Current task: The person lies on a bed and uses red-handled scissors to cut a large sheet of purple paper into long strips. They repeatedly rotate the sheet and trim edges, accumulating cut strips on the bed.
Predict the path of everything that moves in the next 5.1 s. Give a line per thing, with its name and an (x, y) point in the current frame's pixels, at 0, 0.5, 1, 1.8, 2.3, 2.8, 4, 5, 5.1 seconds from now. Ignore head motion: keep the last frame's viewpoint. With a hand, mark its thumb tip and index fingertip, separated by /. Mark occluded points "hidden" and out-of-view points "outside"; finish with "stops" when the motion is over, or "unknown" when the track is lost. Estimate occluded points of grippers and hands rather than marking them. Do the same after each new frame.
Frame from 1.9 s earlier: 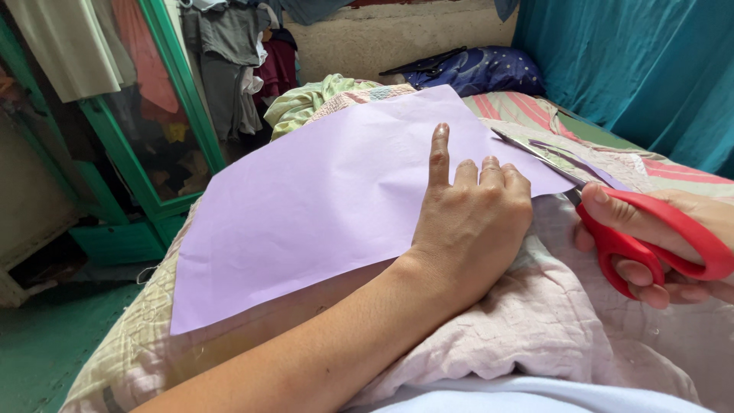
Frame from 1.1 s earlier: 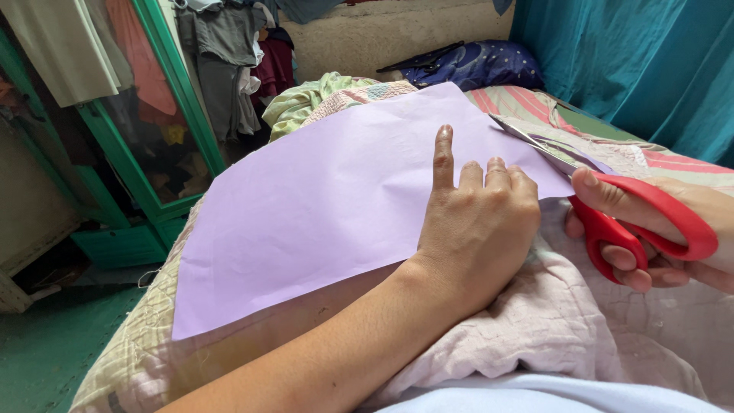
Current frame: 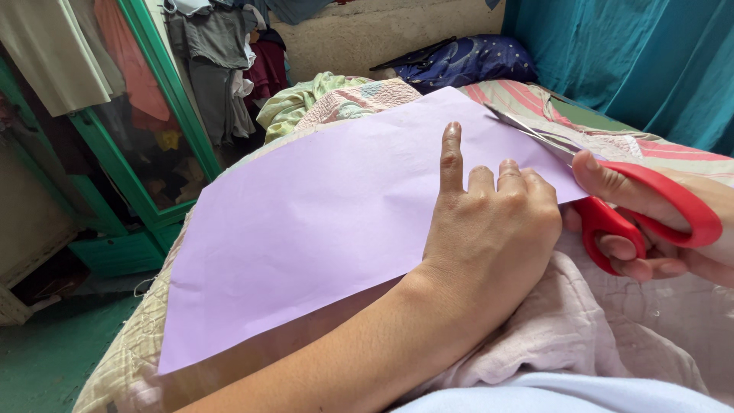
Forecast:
large purple paper sheet: (350, 212) (355, 222) (366, 228) (382, 222) (389, 221) (396, 218) (319, 185) stops
red-handled scissors: (596, 174) (599, 173) (601, 166) (603, 155) (607, 153) (607, 156) (609, 184) (598, 177) (598, 180)
left hand: (529, 206)/(522, 183) (538, 222)/(539, 183) (561, 228)/(557, 190) (601, 241)/(582, 204) (604, 255)/(597, 238) (602, 245)/(596, 212) (462, 147)/(465, 146) stops
right hand: (576, 166)/(588, 218) (576, 151)/(578, 204) (584, 150)/(575, 203) (587, 147)/(576, 184) (600, 139)/(560, 170) (590, 140)/(563, 178) (623, 155)/(602, 226) (591, 161)/(615, 220) (586, 156)/(613, 221)

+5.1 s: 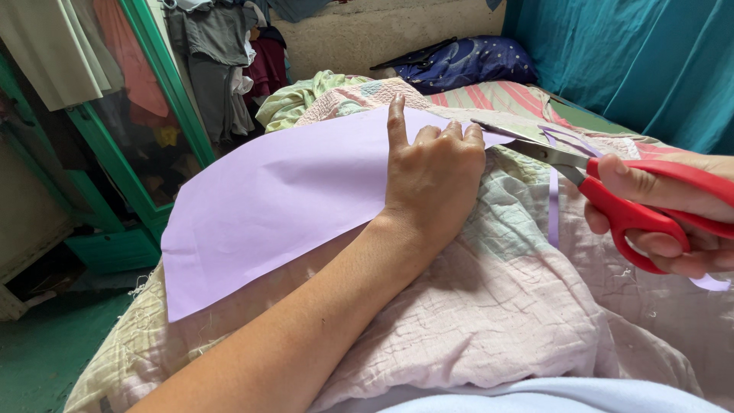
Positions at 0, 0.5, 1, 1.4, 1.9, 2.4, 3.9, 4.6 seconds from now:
large purple paper sheet: (319, 186) (322, 189) (321, 192) (333, 193) (334, 195) (349, 197) (391, 231) (436, 244)
red-handled scissors: (599, 180) (599, 173) (595, 184) (591, 178) (593, 180) (600, 171) (605, 164) (602, 148)
left hand: (459, 147)/(465, 142) (482, 155)/(490, 139) (481, 164)/(485, 151) (515, 178)/(521, 157) (511, 175)/(517, 162) (533, 195)/(532, 187) (423, 101)/(410, 95) (455, 111)/(451, 121)
right hand: (587, 157)/(613, 221) (605, 134)/(587, 231) (585, 160)/(597, 221) (605, 152)/(587, 236) (585, 159)/(596, 222) (592, 150)/(593, 212) (585, 153)/(590, 207) (592, 163)/(589, 202)

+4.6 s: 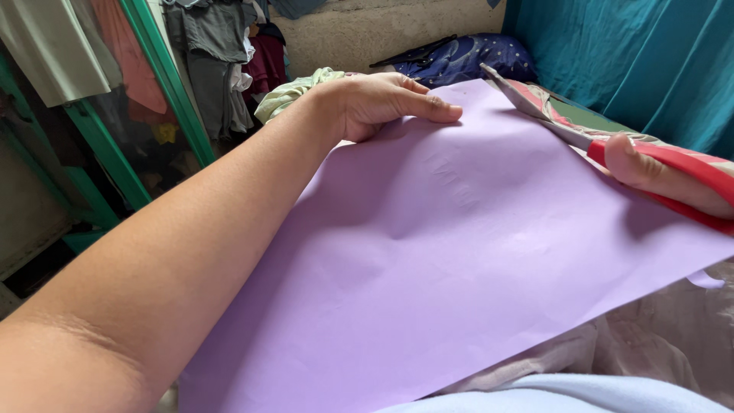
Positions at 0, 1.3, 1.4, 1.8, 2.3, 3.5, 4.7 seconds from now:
large purple paper sheet: (436, 247) (436, 263) (436, 263) (437, 260) (395, 215) (330, 162) (329, 163)
red-handled scissors: (602, 153) (593, 157) (596, 157) (594, 160) (630, 128) (600, 157) (603, 164)
left hand: (455, 114)/(451, 124) (470, 135)/(450, 125) (470, 135)/(446, 120) (468, 131)/(460, 133) (422, 83)/(404, 79) (413, 150)/(433, 73) (425, 164)/(437, 90)
right hand: (592, 167)/(588, 206) (587, 194)/(581, 202) (587, 196)/(581, 201) (586, 199)/(579, 197) (580, 172)/(581, 164) (615, 137)/(586, 202) (598, 164)/(612, 210)

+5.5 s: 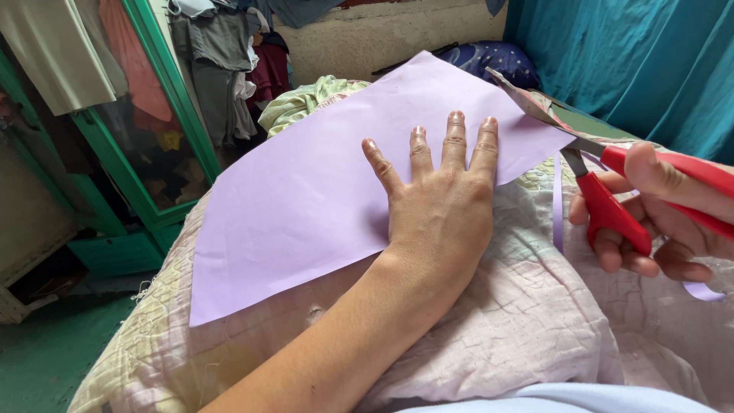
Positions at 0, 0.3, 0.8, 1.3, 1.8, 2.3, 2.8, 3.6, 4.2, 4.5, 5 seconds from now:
large purple paper sheet: (356, 184) (350, 184) (349, 188) (369, 193) (372, 195) (385, 206) (381, 214) (449, 213) (447, 228) (441, 247) (447, 268)
red-handled scissors: (602, 164) (596, 168) (596, 179) (606, 170) (613, 183) (602, 164) (600, 173) (601, 144) (603, 146) (594, 162) (598, 158)
left hand: (457, 184)/(489, 117) (455, 184)/(483, 118) (453, 189)/(478, 123) (502, 197)/(515, 144) (501, 208)/(514, 148) (529, 233)/(546, 171) (528, 237)/(542, 173) (542, 138)/(506, 107) (483, 92)/(470, 99) (478, 108)/(466, 115) (491, 127)/(478, 136)
right hand: (616, 141)/(585, 216) (611, 146)/(595, 219) (588, 163)/(599, 220) (607, 132)/(581, 224) (590, 162)/(594, 221) (609, 130)/(576, 206) (591, 161)/(588, 210) (599, 144)/(582, 196) (600, 145)/(587, 185) (599, 154)/(588, 190) (602, 162)/(589, 192)

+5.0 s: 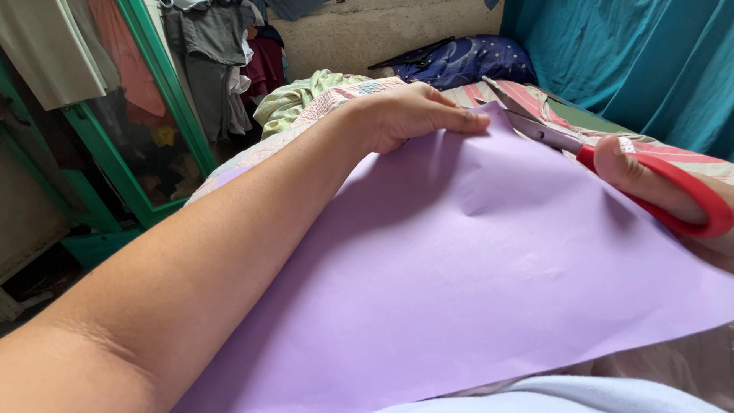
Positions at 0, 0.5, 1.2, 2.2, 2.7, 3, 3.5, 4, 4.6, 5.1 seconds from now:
large purple paper sheet: (442, 264) (441, 268) (448, 273) (361, 210) (361, 210) (361, 210) (361, 210) (346, 202) (352, 190) (373, 154)
red-handled scissors: (591, 155) (594, 153) (592, 155) (570, 58) (524, 78) (556, 66) (617, 44) (630, 71) (629, 68) (560, 116)
purple paper strip: hidden hidden hidden (574, 149) (524, 166) (576, 127) (492, 155) (469, 147) stops
left hand: (485, 124)/(473, 133) (482, 117)/(475, 135) (489, 117)/(480, 137) (409, 78)/(396, 76) (479, 76)/(480, 90) (470, 78)/(462, 68) (449, 104)/(424, 74) (378, 128)/(348, 120) (353, 24)/(349, 43) (293, 40)/(296, 67)
right hand: (594, 159)/(582, 188) (590, 161)/(580, 186) (589, 156)/(580, 181) (596, 31)/(514, 116) (572, 14)/(494, 103) (614, 9)/(492, 97) (650, 1)/(586, 45) (653, 33)/(582, 82) (632, 34)/(572, 66) (509, 133)/(516, 109)

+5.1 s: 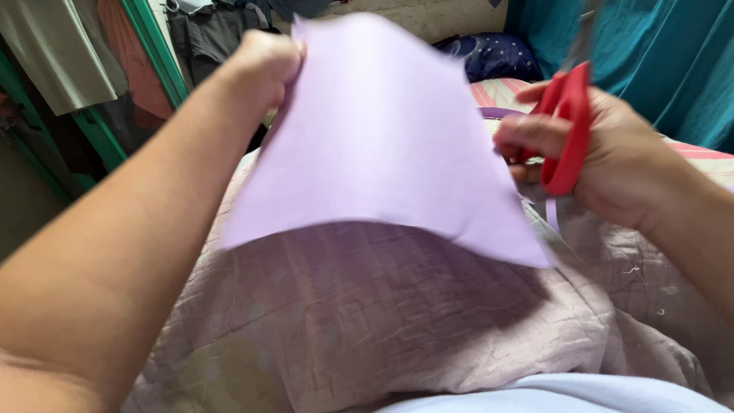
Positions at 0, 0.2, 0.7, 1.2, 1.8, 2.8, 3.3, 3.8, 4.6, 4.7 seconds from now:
large purple paper sheet: (378, 149) (382, 187) (377, 213) (308, 163) (339, 178) (343, 199) (341, 196) (373, 154) (371, 133) (352, 134)
red-handled scissors: (568, 103) (545, 111) (547, 115) (580, 82) (502, 146) (631, 79) (575, 101) (520, 69) (521, 74) (513, 73)
purple paper strip: (471, 133) (471, 133) (471, 133) (471, 133) (471, 133) (471, 133) (536, 158) (576, 213) stops
left hand: (297, 39)/(301, 66) (292, 100)/(255, 62) (308, 140)/(253, 135) (294, 61)/(306, 59) (321, 85)/(332, 77) (366, 85)/(359, 96) (353, 68)/(352, 78) (367, 19)/(349, 14) (435, 125)/(439, 134) (407, 125)/(405, 124)
right hand: (516, 122)/(523, 98) (504, 148)/(513, 107) (503, 154)/(503, 110) (545, 84)/(528, 98) (467, 191)/(498, 161) (583, 102)/(608, 97) (556, 95)/(532, 128) (482, 97)/(486, 86) (472, 95)/(474, 102) (478, 81)/(472, 103)

